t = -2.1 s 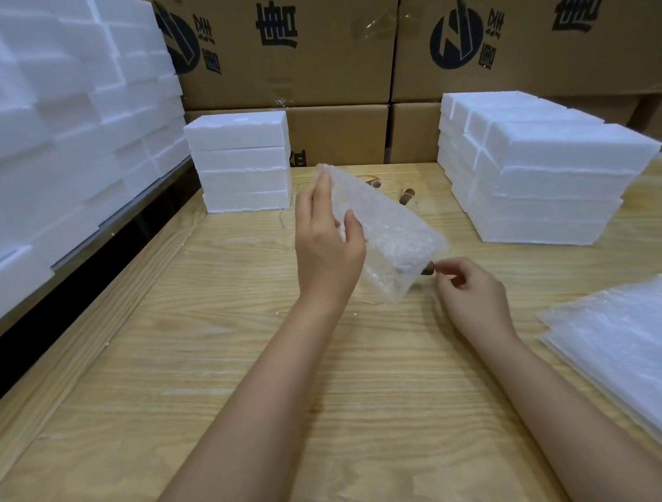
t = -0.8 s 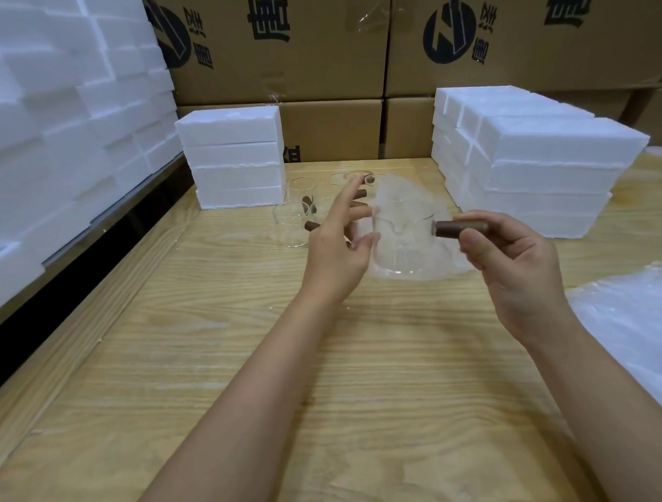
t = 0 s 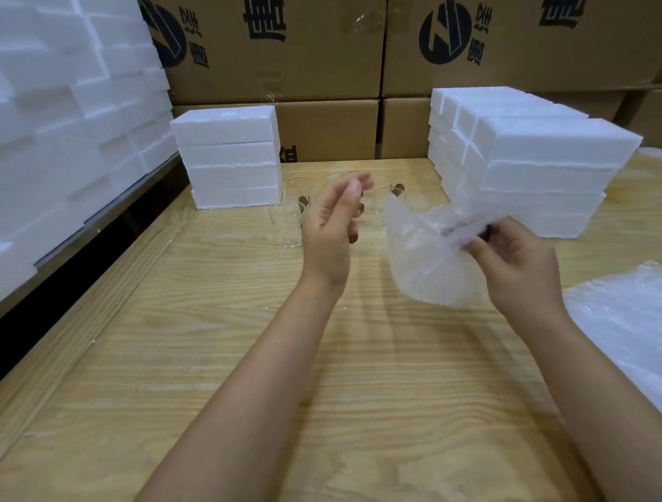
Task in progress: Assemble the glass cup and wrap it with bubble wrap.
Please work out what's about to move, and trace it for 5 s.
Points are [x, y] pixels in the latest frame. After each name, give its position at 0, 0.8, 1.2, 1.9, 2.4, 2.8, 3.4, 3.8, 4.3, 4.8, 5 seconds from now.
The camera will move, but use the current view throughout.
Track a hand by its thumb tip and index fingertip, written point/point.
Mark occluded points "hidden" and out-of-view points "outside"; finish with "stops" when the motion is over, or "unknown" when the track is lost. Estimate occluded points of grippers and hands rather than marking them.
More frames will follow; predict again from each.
glass cup with wooden handle: [426, 254] [403, 240] [399, 255] [384, 267] [356, 246] [391, 262] [394, 273] [399, 283] [411, 287] stops
bubble wrap bag: [440, 252] [433, 234] [434, 255] [409, 257] [404, 206] [430, 230] [426, 230] [411, 249] [430, 274] [412, 280] [415, 286]
left hand: [356, 187]/[371, 178] [426, 263]/[389, 253] [408, 266]/[397, 236] [411, 249]/[389, 225] [377, 237]/[379, 223] [405, 247]/[393, 232] [384, 230]/[395, 247] [402, 276]/[400, 242] [426, 269]/[420, 257] [402, 283]/[416, 258] [429, 273]/[425, 262]
right hand: [460, 236]/[459, 234] [431, 249]/[435, 237] [420, 285]/[420, 282] [403, 286]/[403, 283] [469, 230]/[438, 223] [444, 242]/[445, 237] [445, 240]/[446, 233] [415, 261]/[425, 247] [417, 272]/[425, 278] [414, 277]/[397, 249] [419, 274]/[405, 245]

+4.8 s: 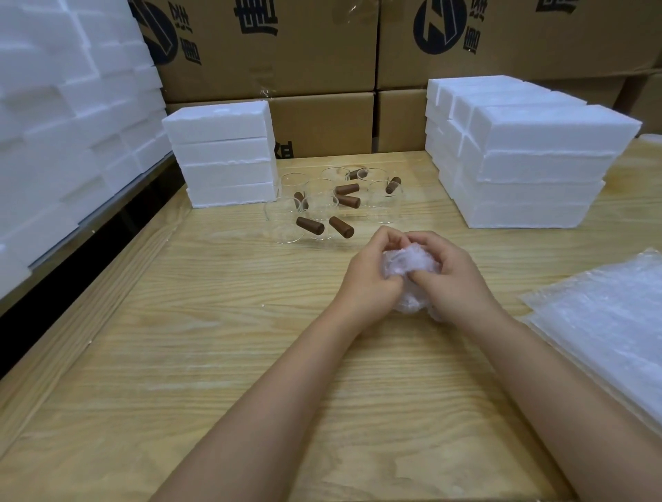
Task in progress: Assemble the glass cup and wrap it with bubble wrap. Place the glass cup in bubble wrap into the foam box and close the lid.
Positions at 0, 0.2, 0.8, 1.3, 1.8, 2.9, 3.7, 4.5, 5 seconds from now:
glass cup with wooden handle: [408, 282] [411, 285] [405, 282] [410, 281] [410, 261] [394, 248] [411, 233] stops
bubble wrap bag: [411, 274] [414, 280] [407, 277] [411, 276] [417, 262] [398, 246] [413, 231] stops
white foam box lid: [555, 128] [555, 128] [555, 128] [555, 128] [555, 128] [555, 128] [555, 128] [460, 216] [395, 277]
white foam box base: [544, 166] [544, 166] [544, 166] [544, 166] [544, 166] [544, 166] [544, 166] [453, 263] [396, 324]
left hand: [398, 277]/[412, 251] [425, 266]/[421, 255] [414, 278]/[413, 253] [397, 281]/[417, 249] [415, 287]/[406, 228] [405, 270]/[375, 222] unknown
right hand: [410, 271]/[392, 242] [415, 267]/[401, 238] [414, 279]/[401, 249] [411, 265]/[404, 252] [424, 247]/[416, 232] [437, 237]/[439, 219] unknown

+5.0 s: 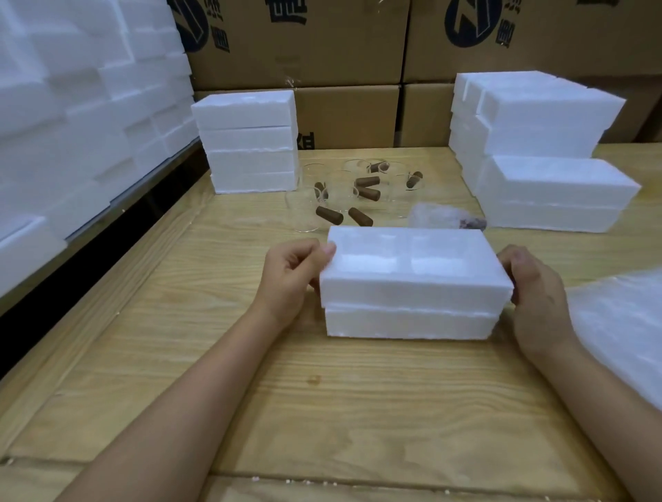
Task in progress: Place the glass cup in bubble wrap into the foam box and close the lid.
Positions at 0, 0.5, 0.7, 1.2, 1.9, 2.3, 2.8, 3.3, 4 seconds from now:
glass cup with wooden handle: [432, 219] [432, 219] [432, 219] [432, 219] [432, 219] [416, 231] [405, 201] [389, 201] [382, 211]
bubble wrap bag: [439, 217] [439, 217] [439, 217] [439, 217] [439, 217] [420, 228] [409, 198] [393, 198] [386, 209]
white foam box lid: [414, 267] [394, 232] [330, 211] [262, 252] stops
white foam box base: [411, 316] [419, 288] stops
left hand: [333, 243]/[316, 274] [317, 234]/[303, 208] [261, 223]/[257, 190] [206, 251]/[210, 226] [375, 214]/[380, 201] [394, 221]/[396, 216] [384, 195]/[389, 183] [362, 191]/[373, 173] [364, 232]/[368, 189]
right hand: [510, 246]/[498, 288] [504, 208]/[484, 252] [481, 196]/[445, 232] [492, 225]/[472, 247] [469, 219]/[472, 206] [458, 230]/[461, 216] [458, 174]/[455, 197] [440, 187]/[439, 203] [433, 234]/[434, 212]

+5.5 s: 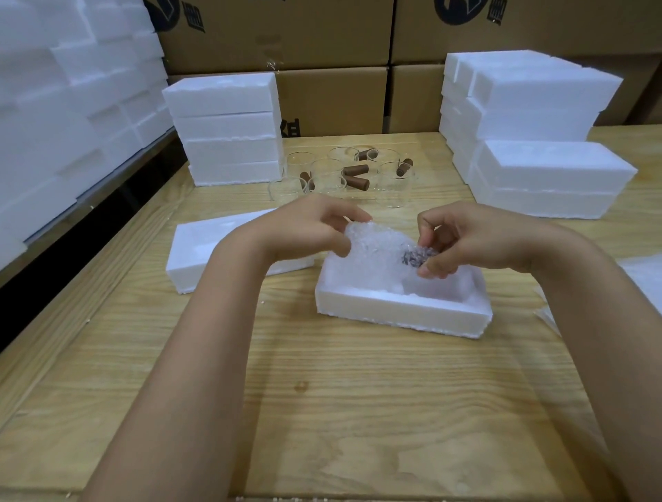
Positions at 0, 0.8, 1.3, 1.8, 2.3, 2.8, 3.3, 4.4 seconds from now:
white foam box lid: [233, 248] [233, 248] [233, 248] [237, 212] [350, 130] [426, 180] [418, 237] [418, 251]
white foam box base: [403, 293] [403, 293] [403, 293] [403, 293] [403, 293] [403, 293] [403, 293] [413, 307]
left hand: [349, 251]/[373, 222] [367, 234]/[371, 235] [259, 193]/[245, 166] [266, 215]/[253, 200] [347, 153]/[333, 134] [335, 135]/[345, 150] [332, 217]/[336, 223] [368, 297]/[357, 212]
right hand: [420, 278]/[430, 256] [412, 278]/[425, 261] [423, 247]/[407, 218] [421, 205]/[414, 205] [452, 140]/[442, 140] [494, 176]/[467, 144] [478, 230]/[445, 199] [486, 256]/[478, 239]

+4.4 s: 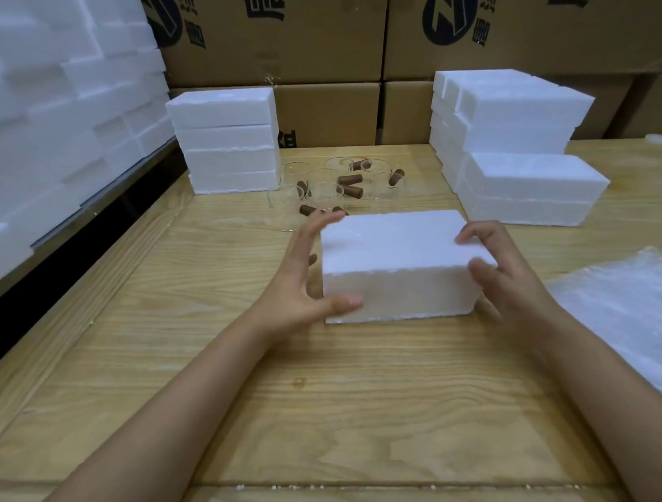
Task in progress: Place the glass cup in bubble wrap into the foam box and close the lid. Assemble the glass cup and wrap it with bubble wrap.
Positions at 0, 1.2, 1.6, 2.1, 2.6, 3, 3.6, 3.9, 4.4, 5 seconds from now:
white foam box lid: [405, 252] [389, 230] [293, 226] [185, 233] [193, 185] [213, 170] stops
white foam box base: [401, 302] [387, 277] [284, 284] [185, 279] [190, 224] [209, 205] [211, 203] [214, 204] stops
left hand: [361, 297]/[351, 218] [326, 276]/[329, 211] [211, 197]/[248, 183] [110, 227]/[134, 204] [133, 189]/[138, 177] [160, 174]/[163, 166] [200, 182]/[158, 153] [205, 203]/[174, 166] [203, 204]/[163, 156] [300, 218]/[273, 178]
right hand: [469, 258]/[462, 243] [449, 263]/[448, 210] [340, 287]/[349, 215] [225, 276]/[221, 220] [229, 214]/[233, 163] [229, 207]/[251, 161] [229, 202]/[249, 158] [227, 217]/[250, 180] [229, 211]/[253, 189] [349, 210]/[349, 214]

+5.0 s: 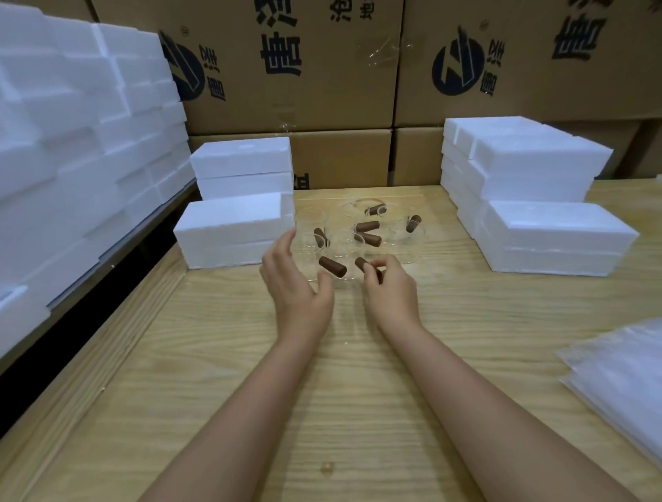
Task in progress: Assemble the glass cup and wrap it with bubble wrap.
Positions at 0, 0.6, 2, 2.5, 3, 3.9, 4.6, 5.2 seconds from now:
glass cup with wooden handle: [351, 259] [395, 304] [401, 312] [390, 304] [396, 306] [389, 299] [391, 286] [391, 295]
left hand: [321, 272]/[294, 233] [419, 331]/[389, 280] [414, 326]/[396, 286] [412, 325]/[380, 282] [402, 329]/[389, 287] [413, 323]/[377, 277] [419, 320]/[369, 250] [418, 319]/[395, 260]
right hand: [369, 262]/[369, 264] [463, 291]/[442, 297] [404, 283]/[433, 295] [402, 322]/[414, 295] [376, 328]/[418, 290] [408, 291]/[416, 284] [438, 275]/[440, 271] [437, 273]/[426, 292]

